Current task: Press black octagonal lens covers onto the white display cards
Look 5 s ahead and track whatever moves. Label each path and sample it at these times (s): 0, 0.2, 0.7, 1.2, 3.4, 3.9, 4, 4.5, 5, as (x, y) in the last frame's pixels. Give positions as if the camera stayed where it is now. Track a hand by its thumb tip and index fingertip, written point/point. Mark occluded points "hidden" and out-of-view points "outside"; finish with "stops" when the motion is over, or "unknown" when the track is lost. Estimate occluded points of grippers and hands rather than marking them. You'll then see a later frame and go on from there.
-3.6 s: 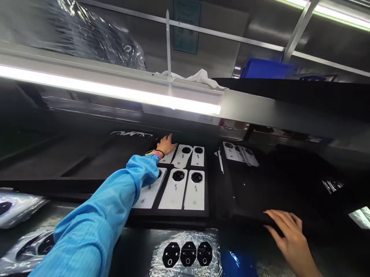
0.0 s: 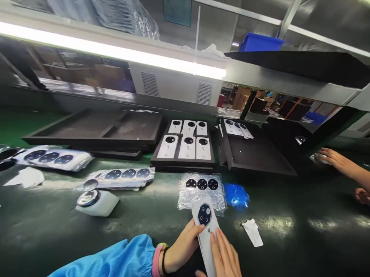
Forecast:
white display card: (208, 239) (207, 251) (221, 242) (221, 246) (225, 249) stops
white display card: hidden hidden (188, 247) (177, 249) (174, 244) stops
blue protective film: hidden (209, 221) (218, 215) (216, 220) (220, 223) (220, 223) (220, 223) (221, 234) (238, 196)
left hand: (205, 224)/(213, 218) (208, 232)/(212, 227) (198, 231)/(204, 221) (173, 234)/(171, 200) unknown

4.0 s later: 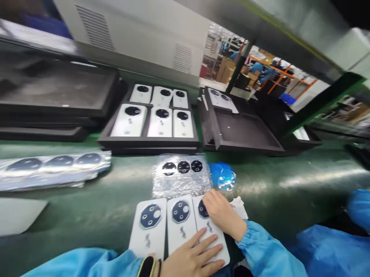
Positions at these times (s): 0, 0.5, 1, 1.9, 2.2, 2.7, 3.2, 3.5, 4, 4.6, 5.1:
blue protective film: (205, 208) (208, 223) (224, 176) hidden hidden hidden hidden hidden hidden hidden hidden
blue protective film: (180, 211) (180, 211) (180, 211) (180, 211) (180, 211) (180, 211) (177, 218) (202, 206) (219, 174) hidden hidden
left hand: (212, 275)/(225, 262) (211, 276)/(219, 261) outside/(221, 267) outside/(198, 258) outside/(198, 258) outside/(198, 258) outside/(198, 258) outside/(200, 256) outside/(199, 258) outside/(198, 258) outside/(196, 258)
right hand: (201, 204)/(202, 203) (216, 223)/(215, 235) (224, 170)/(227, 169) (169, 204)/(174, 205) (171, 203)/(175, 204) (171, 202)/(174, 207) (179, 224)/(172, 234) (199, 200)/(200, 209) (218, 170)/(220, 170) (160, 205)/(155, 208) (140, 211)/(146, 209)

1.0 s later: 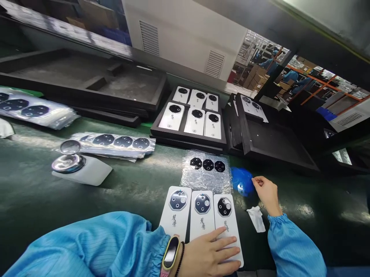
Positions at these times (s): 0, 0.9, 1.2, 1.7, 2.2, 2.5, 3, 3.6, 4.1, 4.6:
blue protective film: (202, 203) (202, 203) (202, 203) (202, 203) (200, 208) (224, 204) (240, 179) hidden hidden hidden
left hand: outside/(239, 265) (207, 272)/(218, 249) (207, 271)/(218, 249) (206, 272)/(218, 249) (207, 271)/(218, 249) (209, 270)/(219, 248) (208, 271)/(219, 250) (206, 271)/(218, 249) stops
right hand: (247, 176)/(249, 176) (196, 194)/(199, 196) (197, 193)/(200, 195) (198, 193)/(200, 197) (205, 213)/(197, 220) (226, 197)/(225, 206) (242, 175)/(243, 175) (191, 192)/(186, 193) (173, 192)/(177, 192) (176, 193)/(178, 191)

